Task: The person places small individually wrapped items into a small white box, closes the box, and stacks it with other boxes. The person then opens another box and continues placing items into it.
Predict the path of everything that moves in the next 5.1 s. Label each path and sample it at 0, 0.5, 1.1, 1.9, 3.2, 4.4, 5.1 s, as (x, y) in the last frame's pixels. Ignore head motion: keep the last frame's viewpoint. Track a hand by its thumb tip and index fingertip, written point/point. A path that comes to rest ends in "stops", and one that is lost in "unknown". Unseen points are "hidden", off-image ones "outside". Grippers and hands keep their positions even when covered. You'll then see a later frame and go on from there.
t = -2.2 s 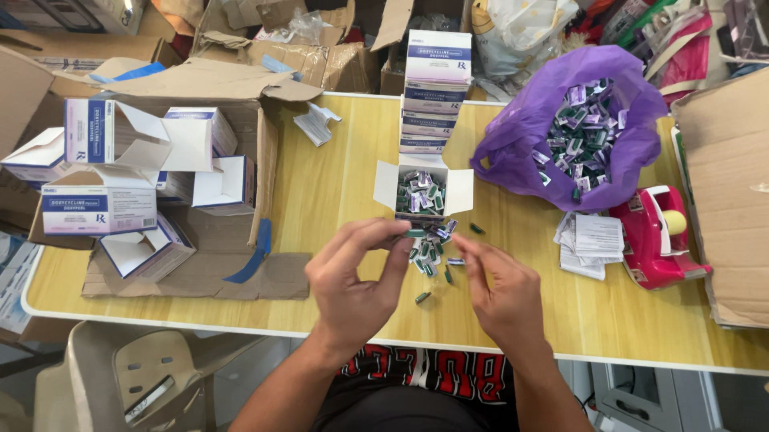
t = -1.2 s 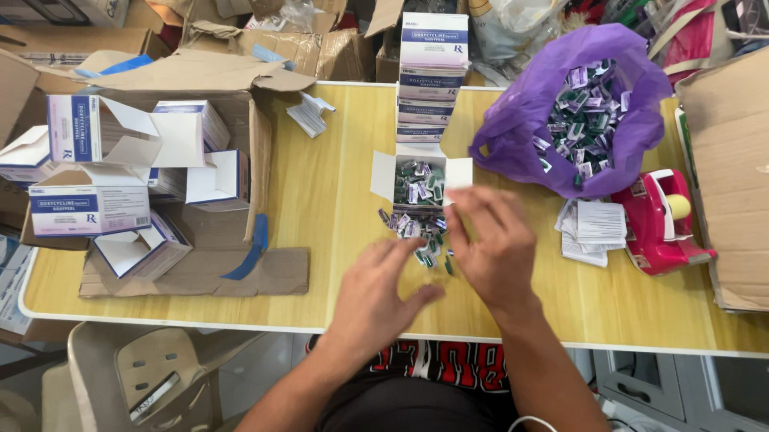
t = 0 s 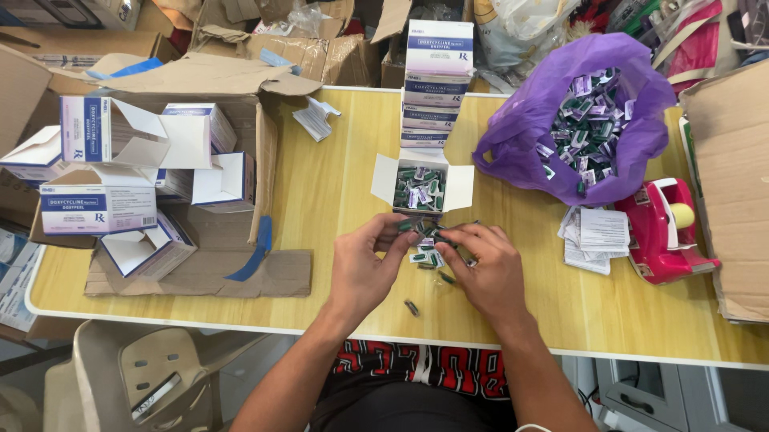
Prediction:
left hand: (414, 234)/(409, 219) (395, 213)/(396, 189) (407, 250)/(394, 240) (429, 267)/(415, 230) (407, 227)/(401, 220) (423, 253)/(407, 233) (415, 258)/(376, 212)
right hand: (439, 244)/(445, 227) (440, 268)/(446, 251) (513, 237)/(542, 234) (445, 259)/(456, 228) (479, 233)/(497, 219) (432, 204)/(445, 179) (464, 238)/(490, 210)

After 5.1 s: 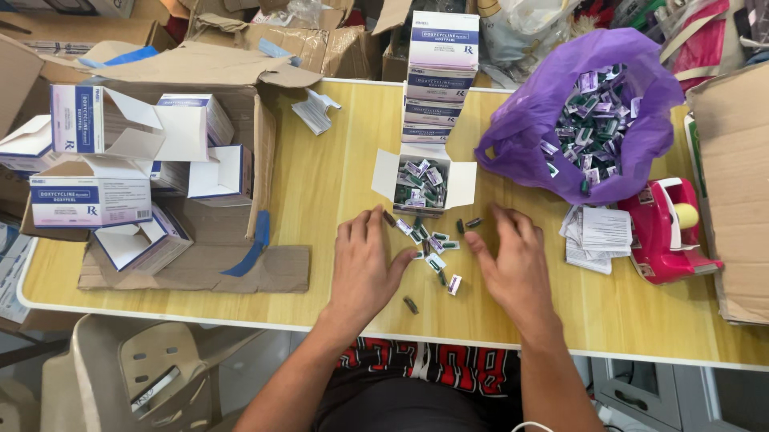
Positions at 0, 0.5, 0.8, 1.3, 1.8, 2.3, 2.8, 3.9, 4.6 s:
bunch of wrapped green capsules: (428, 241) (427, 243) (436, 235) (464, 173) hidden hidden hidden hidden hidden
left hand: (415, 252)/(376, 205) (423, 249)/(423, 228) (430, 233)/(437, 212) (447, 166)/(459, 148) (411, 167)/(418, 154) (411, 166)/(416, 145) (420, 165)/(418, 137) (444, 191)/(445, 168) (410, 158)/(412, 147)
right hand: (466, 232)/(492, 204) (433, 253)/(435, 236) (443, 240)/(442, 219) (462, 189)/(466, 164) (497, 164)/(506, 141) (482, 165)/(485, 141) (460, 179)/(458, 156) (443, 191)/(445, 177) (480, 164)/(474, 128)

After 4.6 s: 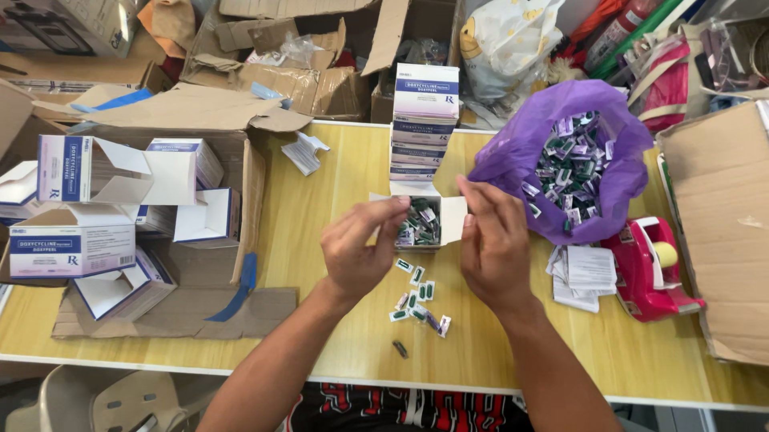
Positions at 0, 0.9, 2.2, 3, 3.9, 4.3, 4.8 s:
left hand: (401, 209)/(402, 200) (406, 309)/(399, 276) (423, 256)/(425, 242) (438, 272)/(430, 255) (411, 285)/(411, 281) (418, 292)/(410, 284) (424, 242)/(414, 230)
right hand: (467, 214)/(460, 182) (435, 309)/(437, 277) (441, 248)/(442, 230) (472, 226)/(479, 213) (438, 291)/(439, 275) (430, 286)/(435, 275) (432, 290)/(434, 281)

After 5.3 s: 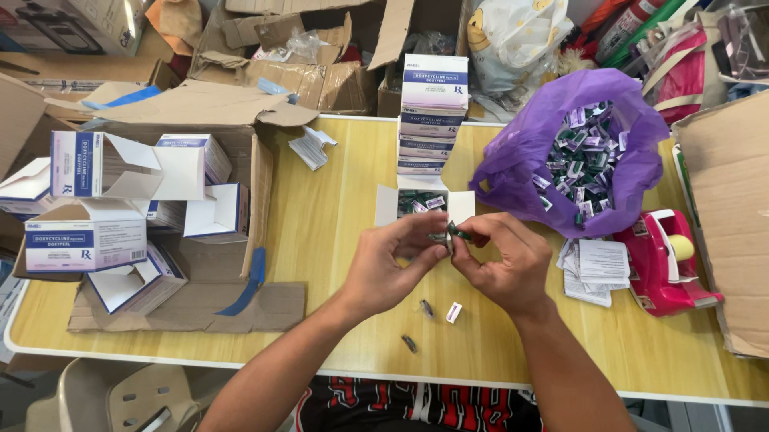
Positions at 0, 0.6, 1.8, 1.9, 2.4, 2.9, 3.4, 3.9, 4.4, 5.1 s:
wrapped capsule with white and purple backing: (453, 312) (453, 312) (457, 309) (456, 304) (441, 295) (425, 307) hidden hidden hidden hidden
wrapped green capsule: (427, 308) (427, 308) (424, 314) (420, 314) (400, 294) (366, 291) hidden hidden hidden hidden
left hand: (437, 252)/(442, 222) (403, 212)/(401, 202) (422, 317)/(421, 302) (419, 316)/(413, 301) (410, 295)/(408, 282) (382, 292)/(373, 279) (392, 278)/(403, 270) (414, 306)/(413, 280) (416, 339)/(411, 324) (395, 281)/(407, 258)
right hand: (456, 235)/(466, 227) (453, 224)/(452, 209) (451, 313)/(449, 297) (449, 312)/(449, 295) (430, 302)/(426, 281) (411, 309)/(409, 299) (427, 299)/(419, 284) (457, 302)/(452, 283) (483, 287)/(484, 272) (438, 284)/(434, 270)

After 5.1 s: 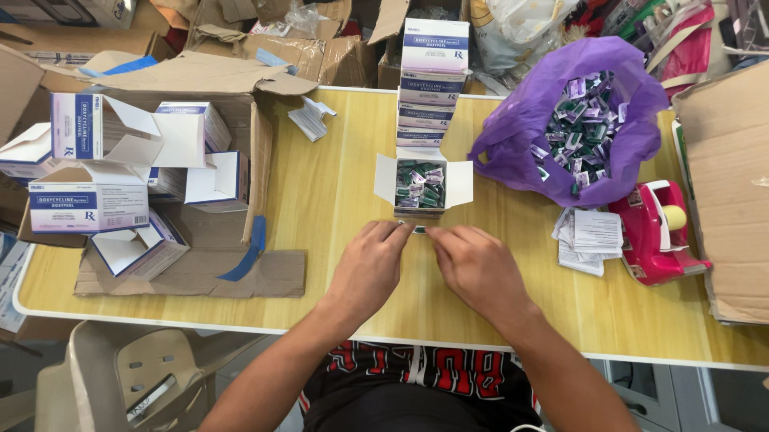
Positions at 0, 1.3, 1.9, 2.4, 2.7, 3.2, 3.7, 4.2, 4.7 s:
small white medicine box: (421, 186) (421, 186) (421, 186) (421, 186) (421, 186) (421, 186) (421, 186) (420, 191) (425, 209)
wrapped green capsule: (421, 229) (455, 234) hidden hidden hidden hidden hidden hidden hidden
left hand: (395, 246)/(408, 224) (417, 160)/(418, 147) (422, 161)/(425, 147) (416, 215)/(390, 203) (418, 177)/(403, 172) (400, 161)/(371, 136) (381, 156)/(388, 164) (408, 183)/(398, 163) (414, 196)/(394, 172)
right hand: (437, 249)/(434, 235) (470, 247)/(474, 234) (429, 299)/(425, 286) (475, 179)/(489, 168) (444, 194)/(443, 176) (468, 180)/(485, 160) (458, 182)/(468, 170) (436, 201)/(451, 172) (439, 199)/(449, 184)

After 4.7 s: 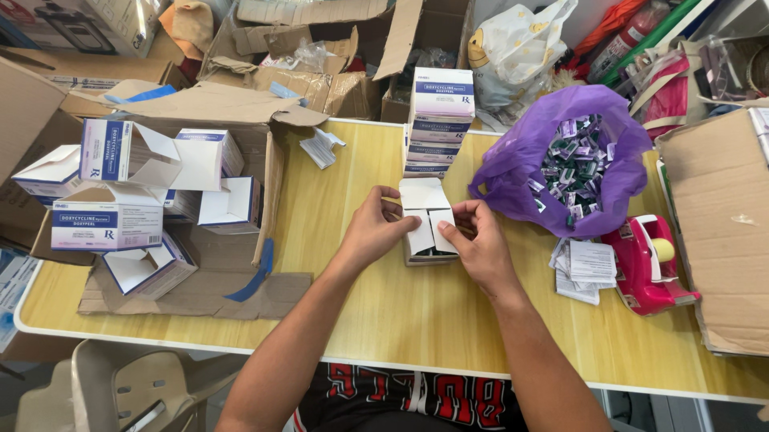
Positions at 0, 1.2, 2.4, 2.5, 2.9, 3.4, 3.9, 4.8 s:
small white medicine box: (429, 233) (429, 230) (429, 227) (429, 227) (414, 226) (368, 151) (382, 139) (368, 135)
stack of white and blue medicine boxes: (441, 110) (441, 110) (441, 110) (441, 110) (441, 110) (440, 107) (444, 113) (454, 129)
left hand: (417, 220)/(398, 196) (409, 220)/(419, 207) (417, 249)/(423, 223) (416, 250)/(425, 230) (402, 253)/(407, 223) (368, 172)/(374, 147) (423, 178)/(403, 122) (413, 174)/(392, 128)
right hand: (441, 223)/(450, 209) (441, 240)/(442, 219) (439, 250)/(443, 227) (440, 254)/(444, 235) (429, 257)/(433, 238) (431, 166)/(477, 88) (439, 163)/(453, 106) (451, 170)/(473, 121)

